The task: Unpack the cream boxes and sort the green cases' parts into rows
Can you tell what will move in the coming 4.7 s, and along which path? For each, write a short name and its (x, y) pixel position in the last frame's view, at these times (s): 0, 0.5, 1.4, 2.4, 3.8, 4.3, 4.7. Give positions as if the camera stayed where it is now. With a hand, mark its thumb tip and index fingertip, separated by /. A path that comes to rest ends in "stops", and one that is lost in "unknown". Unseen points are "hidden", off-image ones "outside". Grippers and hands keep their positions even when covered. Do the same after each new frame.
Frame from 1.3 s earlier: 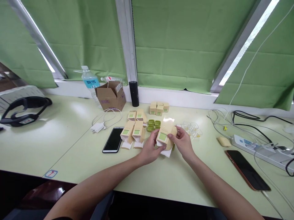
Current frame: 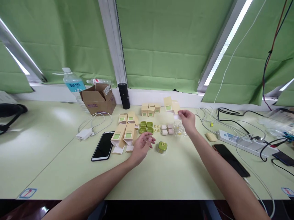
cream paper box: (171, 106) (175, 113) stops
green case lid: (162, 146) (162, 146) (162, 146) (165, 141) (149, 133) stops
clear plastic case base: (162, 151) (162, 151) (162, 151) (158, 147) (179, 124) (173, 125) (169, 123)
small yellow ring handle: (163, 144) (163, 144) (163, 144) hidden (149, 128) stops
left hand: (153, 137)/(152, 136) (154, 140)/(153, 139) (155, 152)/(157, 137) (160, 150)/(159, 134) (152, 136)/(147, 131) stops
right hand: (178, 113)/(177, 114) (183, 115)/(184, 115) (161, 150)/(162, 142) (168, 135)/(168, 138) (178, 119)/(175, 120) (173, 122)/(171, 123) (174, 120)/(170, 121)

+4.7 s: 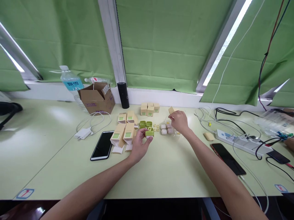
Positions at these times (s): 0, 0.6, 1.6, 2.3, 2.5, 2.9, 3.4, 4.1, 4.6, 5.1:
green case lid: (149, 134) (154, 139) (153, 141) (155, 140) (152, 136) (151, 134) (151, 134) (156, 138) (158, 140) (158, 141)
pale pink puff: hidden hidden (157, 142) (160, 139) (168, 132) (171, 133) (170, 136) hidden hidden hidden
small yellow ring handle: (150, 129) hidden hidden hidden hidden hidden hidden hidden (152, 136) hidden
left hand: (152, 136)/(148, 131) (158, 143)/(152, 140) (154, 141)/(157, 137) (156, 144)/(157, 136) (152, 140)/(151, 132) (151, 139)/(150, 130) (151, 139)/(149, 130) (155, 143)/(156, 132) (154, 139)/(154, 136) (157, 142)/(155, 142)
right hand: (173, 119)/(169, 120) (157, 144)/(152, 141) (158, 144)/(155, 139) (160, 143)/(158, 137) (168, 136)/(168, 130) (173, 135)/(170, 132) (172, 138)/(169, 134) (160, 146)/(160, 132) (160, 145)/(161, 134) (160, 146)/(159, 136)

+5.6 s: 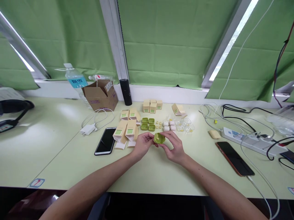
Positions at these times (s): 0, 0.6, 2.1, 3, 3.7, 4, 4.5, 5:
green case lid: (159, 139) (159, 138) (157, 139) (155, 140) (152, 135) stops
small yellow ring handle: hidden hidden (163, 136) (161, 131) stops
left hand: (160, 139)/(156, 140) (158, 139)/(156, 138) (157, 144)/(157, 135) (153, 143)/(156, 143) (148, 137)/(150, 142) (147, 138)/(149, 142) stops
right hand: (161, 143)/(159, 134) (160, 143)/(160, 134) (167, 137)/(164, 137) (163, 131)/(163, 133) (163, 146)/(163, 149) (163, 147)/(162, 148) (163, 147)/(162, 148) (164, 144)/(163, 147)

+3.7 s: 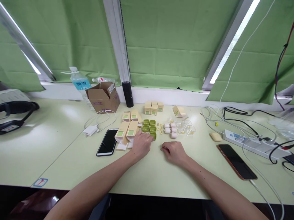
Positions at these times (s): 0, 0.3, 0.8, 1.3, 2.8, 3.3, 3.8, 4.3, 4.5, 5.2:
cream paper box: (154, 110) (154, 110) (154, 110) (154, 110) (159, 120) (162, 143) (160, 145) (160, 146) (162, 147) (163, 142)
left hand: (150, 138)/(151, 143) (149, 139)/(150, 143) (147, 140)/(150, 143) (147, 140)/(150, 142) (152, 138)/(154, 133) (162, 152)/(161, 133) (155, 149)/(162, 140) (155, 150)/(163, 140) (161, 153)/(165, 142) (158, 147)/(162, 140)
right hand: (164, 148)/(164, 151) (164, 149)/(163, 150) (164, 148)/(163, 150) (165, 146)/(164, 148) (162, 122)/(164, 111) (169, 144)/(165, 131) (164, 147)/(162, 134) (165, 150)/(161, 135) (166, 150)/(163, 135) (176, 137)/(170, 138)

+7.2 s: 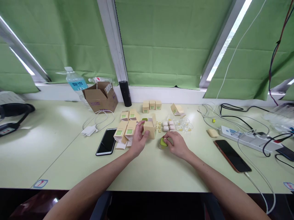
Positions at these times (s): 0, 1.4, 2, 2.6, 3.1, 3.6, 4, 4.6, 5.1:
cream paper box: (149, 128) (162, 131) (161, 133) (162, 132) (161, 135) (162, 137) (156, 132) (171, 103) (169, 108)
left hand: (149, 130)/(145, 121) (158, 142)/(157, 128) (156, 146)/(156, 129) (155, 142)/(156, 130) (159, 147)/(156, 130) (158, 140)/(156, 135) (154, 133)/(149, 131) unknown
right hand: (165, 139)/(165, 141) (164, 135)/(164, 127) (163, 137)/(165, 127) (165, 135)/(168, 126) (163, 136)/(168, 126) (164, 137)/(169, 127) (165, 138)/(169, 128) (175, 110)/(176, 110) (175, 108)/(175, 107)

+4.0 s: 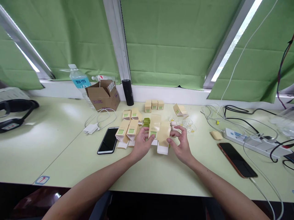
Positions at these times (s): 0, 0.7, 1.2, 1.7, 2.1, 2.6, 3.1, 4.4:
cream paper box: (159, 133) (174, 103) (172, 108) stops
green case lid: (167, 144) (167, 144) (167, 144) (167, 144) (167, 144) (167, 144) (163, 144) (155, 132)
clear plastic case base: hidden (166, 149) (166, 149) (166, 149) (166, 149) (166, 149) hidden (178, 138)
right hand: (167, 138)/(172, 129) (178, 111)/(179, 110) (178, 108)/(178, 107) (183, 118)/(177, 115) (178, 116)/(175, 114) (172, 131)/(169, 130) (166, 141)/(165, 144) (181, 141)/(178, 143)

